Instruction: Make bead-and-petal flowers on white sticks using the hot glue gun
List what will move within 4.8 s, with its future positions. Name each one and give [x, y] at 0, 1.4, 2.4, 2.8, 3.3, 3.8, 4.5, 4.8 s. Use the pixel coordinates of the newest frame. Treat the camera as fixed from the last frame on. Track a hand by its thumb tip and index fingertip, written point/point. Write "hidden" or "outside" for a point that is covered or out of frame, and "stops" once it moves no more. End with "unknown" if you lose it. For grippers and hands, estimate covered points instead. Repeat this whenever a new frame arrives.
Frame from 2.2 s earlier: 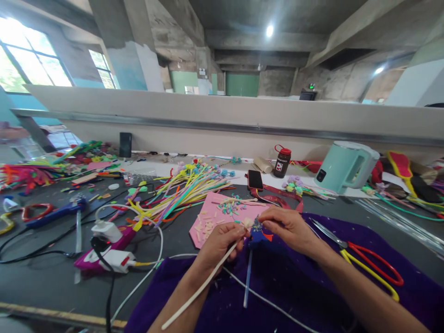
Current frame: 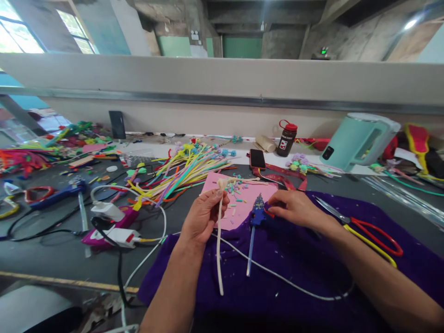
white stick with flower head: [219, 237] [235, 243] [250, 240] [249, 239] [249, 240] [248, 239] [246, 238] [236, 231]
blue hot glue gun: [258, 214] [270, 198] [269, 205] [267, 206] [268, 205] [267, 205] [266, 206] [273, 212]
left hand: [225, 193]/[227, 196] [227, 196]/[231, 199] [234, 199]/[237, 200] [233, 198]/[236, 200] [233, 199]/[236, 200] [232, 197]/[235, 199] [232, 198]/[236, 200] [220, 193]/[224, 192]
right hand: [270, 209]/[269, 208] [282, 212]/[265, 217] [275, 225]/[273, 240] [272, 223]/[270, 239] [272, 222]/[273, 240] [272, 223]/[272, 239] [272, 223]/[273, 240] [278, 230]/[275, 218]

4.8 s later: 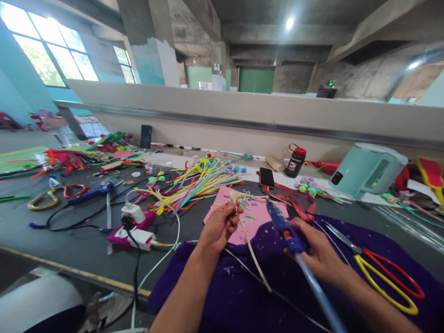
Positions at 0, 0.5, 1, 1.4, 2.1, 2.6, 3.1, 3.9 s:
white stick with flower head: [248, 243] [224, 253] [224, 247] [228, 255] [254, 266] [257, 268] stops
blue hot glue gun: [284, 228] [274, 236] [270, 242] stops
left hand: [236, 205]/[239, 205] [221, 202]/[225, 203] [229, 204]/[232, 206] [236, 205]/[240, 211] [258, 217]/[258, 228] [260, 218]/[258, 230] [262, 219]/[260, 231] [264, 222]/[261, 233]
right hand: [288, 247]/[285, 235] [286, 250]/[283, 235] [247, 226]/[245, 228] [248, 223]/[245, 223] [268, 223]/[264, 222] [265, 223]/[264, 226] [265, 222]/[264, 225] [269, 223]/[265, 229]

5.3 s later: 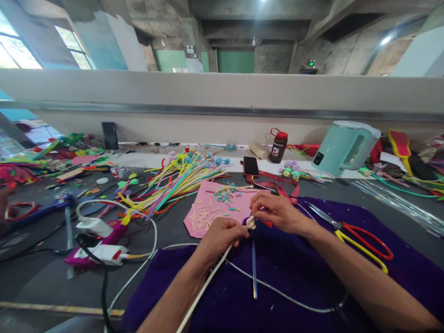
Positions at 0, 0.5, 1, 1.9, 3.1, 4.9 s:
white stick with flower head: [212, 277] [209, 279] [208, 279] [204, 278] [203, 272] [233, 258]
right hand: [256, 215]/[257, 219] [256, 220]/[255, 223] [255, 221]/[254, 224] [257, 226]/[258, 229] [263, 204]/[257, 209] [237, 228]/[232, 235]

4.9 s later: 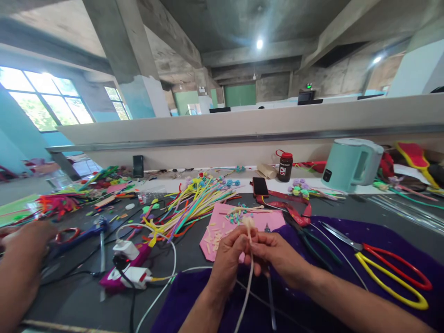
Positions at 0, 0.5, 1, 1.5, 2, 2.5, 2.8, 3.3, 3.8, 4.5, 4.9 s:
white stick with flower head: [250, 276] [268, 279] [275, 280] [276, 265] [266, 266] [220, 269] [219, 272] [216, 263] [219, 265] [232, 273] [237, 277]
small teal petal piece: hidden hidden hidden hidden hidden hidden hidden hidden [234, 224] [245, 230] [250, 230]
right hand: [251, 246]/[247, 254] [253, 242]/[251, 252] [255, 243]/[254, 254] [257, 238]/[260, 250] [250, 245]/[256, 259] [256, 266]/[259, 278] [259, 245]/[258, 252] [237, 241]/[233, 242] [239, 231]/[236, 232] [252, 235]/[251, 232] [255, 229]/[256, 229]

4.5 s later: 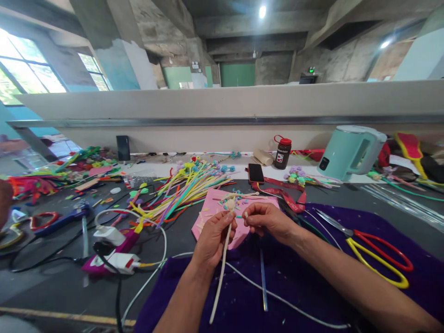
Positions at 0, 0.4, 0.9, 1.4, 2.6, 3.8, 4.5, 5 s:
white stick with flower head: [224, 261] [229, 264] [238, 268] [244, 266] [247, 264] [256, 253] [257, 256] [252, 258]
left hand: [235, 215]/[236, 217] [239, 217]/[240, 220] [241, 218]/[243, 223] [242, 219]/[242, 221] [245, 218]/[241, 220] [248, 212]/[248, 216] [250, 216]/[249, 219] [251, 217]/[248, 221]
right hand: [247, 222]/[245, 220] [249, 217]/[250, 216] [247, 217]/[248, 221] [249, 219]/[249, 229] [249, 218]/[249, 229] [251, 208]/[252, 213] [255, 214]/[254, 217] [256, 215]/[258, 220]

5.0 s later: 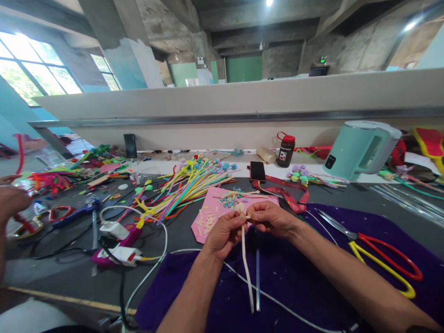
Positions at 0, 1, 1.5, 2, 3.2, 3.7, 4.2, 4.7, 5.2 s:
white stick with flower head: [245, 259] [246, 254] [245, 250] [243, 259] [255, 260] stops
blue hot glue gun: [259, 237] [259, 237] [259, 237] [284, 210] [275, 229] [275, 229] [274, 230] [271, 233] [271, 232]
left hand: [247, 218]/[244, 222] [243, 214]/[243, 212] [238, 212]/[240, 210] [234, 212]/[236, 210] [248, 218]/[250, 221] stops
right hand: [251, 216]/[253, 221] [244, 214]/[247, 221] [273, 248]/[272, 231] [286, 224]/[278, 221] [283, 245]/[279, 259] [279, 245]/[286, 265] [278, 247]/[284, 265] stops

